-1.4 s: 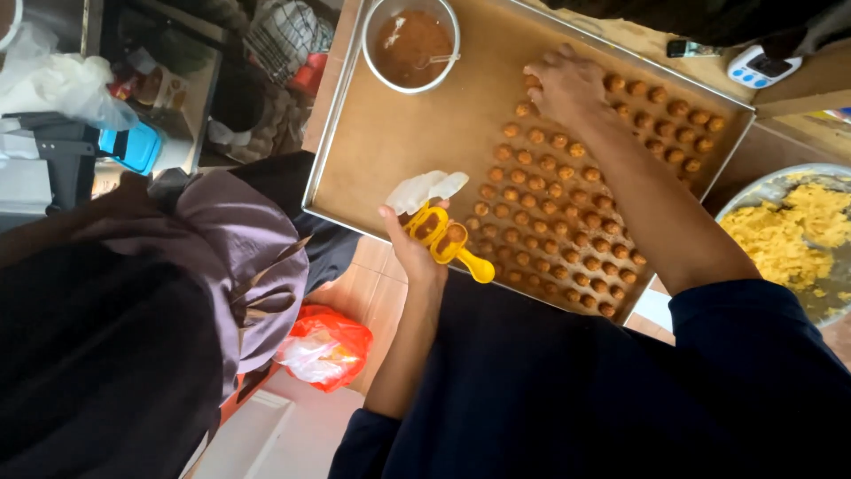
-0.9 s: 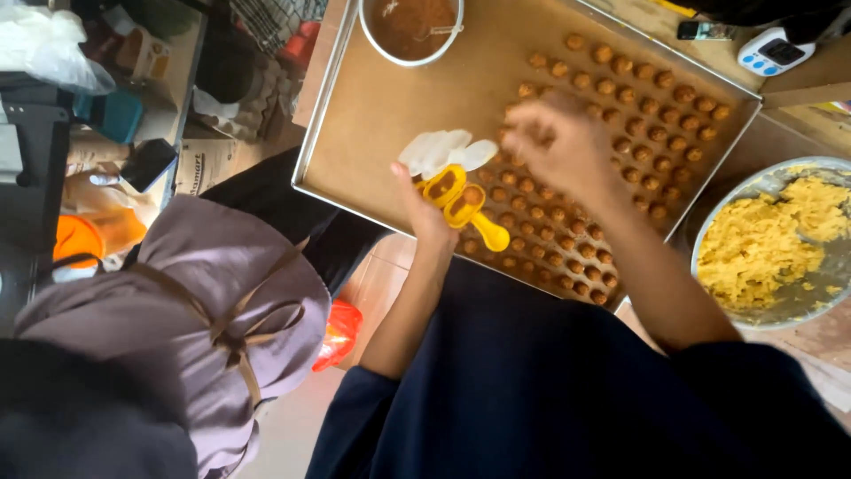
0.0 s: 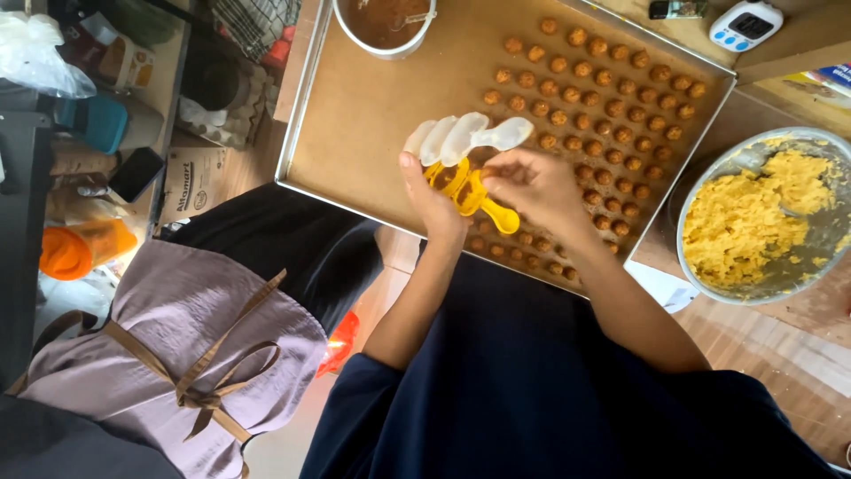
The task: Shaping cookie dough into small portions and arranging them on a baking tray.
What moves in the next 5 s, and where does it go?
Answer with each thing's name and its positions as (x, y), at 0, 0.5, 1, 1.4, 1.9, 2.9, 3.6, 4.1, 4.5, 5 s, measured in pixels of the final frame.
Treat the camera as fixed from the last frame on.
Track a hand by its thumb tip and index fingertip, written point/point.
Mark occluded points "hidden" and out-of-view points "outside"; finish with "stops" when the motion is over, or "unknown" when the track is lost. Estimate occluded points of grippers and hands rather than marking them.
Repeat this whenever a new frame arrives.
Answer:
yellow ball mold with clear lid: (460, 184) (426, 195) (410, 198) (417, 200) (390, 205) (422, 226) (432, 220) (409, 224) (419, 218) (382, 214)
brown dough ball: (487, 176) (535, 64) (525, 13) (525, 23) hidden hidden hidden hidden hidden hidden
brown dough ball: (465, 180) (465, 180) (465, 180) (465, 180) (465, 180) hidden (410, 198) (386, 203) hidden hidden
brown dough ball: (460, 196) (460, 196) (460, 196) (460, 196) (460, 196) (460, 196) (460, 196) (461, 195) (463, 193) (375, 201)
left hand: (401, 156)/(431, 123) (364, 170)/(399, 148) (350, 176)/(381, 157) (352, 171)/(393, 146) (331, 181)/(378, 160) (364, 205)/(411, 180) (378, 199)/(421, 175) (352, 207)/(396, 179) (366, 200)/(402, 177) (323, 199)/(355, 168)
right hand: (492, 184)/(493, 168) (533, 76)/(534, 56) (523, 28)/(522, 1) (547, 36)/(548, 20) (513, 177)/(507, 172) (475, 196)/(460, 181) (485, 188)/(482, 170) (473, 214)/(463, 190) (466, 211)/(462, 192) (512, 176)/(505, 159)

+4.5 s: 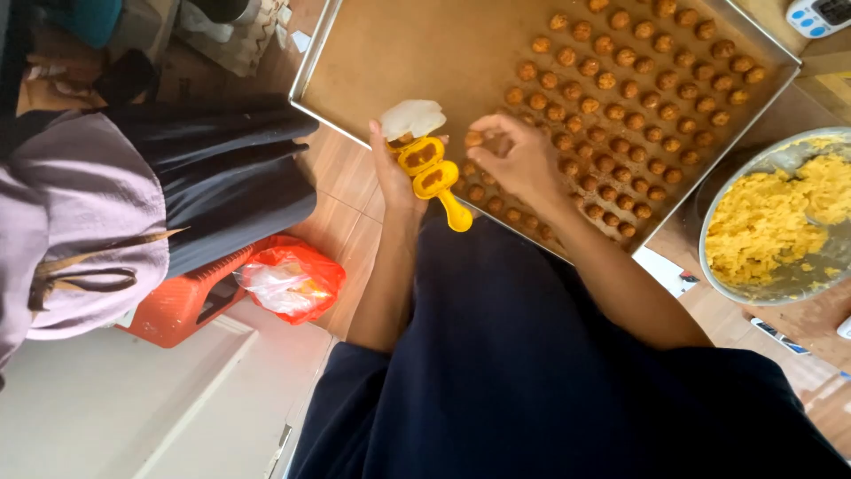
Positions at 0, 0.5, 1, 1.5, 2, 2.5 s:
yellow ball mold with clear lid: (423, 158) (382, 143) (394, 148) (421, 154) (442, 147) (315, 54)
brown dough ball: (473, 138) (379, 130) (394, 134) hidden hidden hidden
brown dough ball: (488, 161) (488, 161) (478, 159) (464, 157) (443, 171) hidden
left hand: (369, 127)/(413, 112) (322, 113)/(361, 87) (317, 123)/(371, 95) (362, 118)/(405, 98) (397, 116)/(433, 93) (283, 4)/outside
right hand: (473, 156)/(473, 135) (529, 125)/(525, 105) (498, 177)/(480, 154) (464, 169)/(464, 141) (538, 151)/(539, 135) (607, 165)/(608, 152)

